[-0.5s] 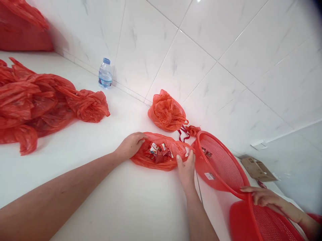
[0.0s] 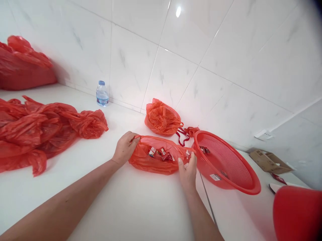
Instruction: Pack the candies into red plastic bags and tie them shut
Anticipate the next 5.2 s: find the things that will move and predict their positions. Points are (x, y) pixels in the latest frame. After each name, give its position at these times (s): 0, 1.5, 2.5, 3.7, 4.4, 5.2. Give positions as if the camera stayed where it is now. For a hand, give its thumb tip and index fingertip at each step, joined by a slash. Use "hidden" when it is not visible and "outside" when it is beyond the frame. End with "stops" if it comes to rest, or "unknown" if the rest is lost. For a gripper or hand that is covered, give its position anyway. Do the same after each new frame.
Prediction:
red plastic bag: (159, 155) (153, 158) (151, 175) (157, 176) (155, 174) (155, 160)
left hand: (138, 137)/(140, 140) (147, 135)/(149, 136) (161, 147)/(158, 145) (161, 152)/(162, 156) (154, 152)/(157, 150) (142, 138)/(143, 140)
right hand: (182, 158)/(192, 150) (180, 141)/(175, 138) (156, 152)/(160, 139) (167, 150)/(168, 151) (165, 151)/(165, 146) (180, 147)/(177, 146)

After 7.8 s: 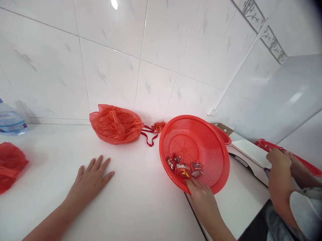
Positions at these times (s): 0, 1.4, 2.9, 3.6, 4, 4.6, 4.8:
red plastic bag: hidden hidden (113, 156) (126, 171) (139, 165) (124, 186) (119, 182)
red plastic colander: (194, 154) (199, 161) stops
left hand: (110, 173)/(108, 160) (110, 174)/(109, 161) (83, 163)/(85, 164) (122, 188)/(122, 190) (125, 189)/(122, 178) (102, 180)/(112, 167) (95, 177)/(103, 169)
right hand: (194, 191)/(185, 182) (116, 138)/(121, 125) (144, 159)/(143, 156) (134, 163)/(131, 163) (157, 155)/(157, 151) (141, 168)/(141, 158) (141, 164)/(144, 152)

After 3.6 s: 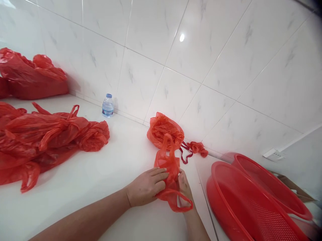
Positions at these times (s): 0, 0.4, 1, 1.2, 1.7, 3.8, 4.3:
red plastic bag: (169, 175) (177, 177) (162, 188) (161, 183) (165, 177) (160, 190) (163, 190)
left hand: (164, 190)/(163, 192) (164, 193)/(161, 180) (149, 173)/(157, 166) (145, 168)/(151, 164) (145, 158)/(140, 158) (140, 185)/(138, 182) (144, 179)/(158, 165)
right hand: (179, 173)/(172, 170) (195, 176)/(195, 171) (180, 180)/(180, 171) (183, 177)/(188, 167) (167, 182)/(167, 173) (175, 212)/(168, 188) (172, 202)/(168, 182)

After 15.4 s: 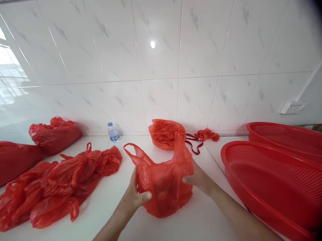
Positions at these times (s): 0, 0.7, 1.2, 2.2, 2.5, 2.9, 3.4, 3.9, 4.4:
red plastic bag: (164, 184) (174, 173) (174, 174) (178, 177) (178, 178) (181, 181) (183, 181) (189, 180) (196, 184)
left hand: (151, 188)/(138, 164) (165, 157)/(167, 159) unknown
right hand: (182, 177)/(177, 153) (181, 154)/(183, 160) (175, 157)/(171, 156) (183, 154)/(176, 161) (175, 164)/(176, 159) (179, 160)/(179, 163) (186, 160)/(183, 157) (196, 158)/(193, 156) (191, 158)/(189, 158)

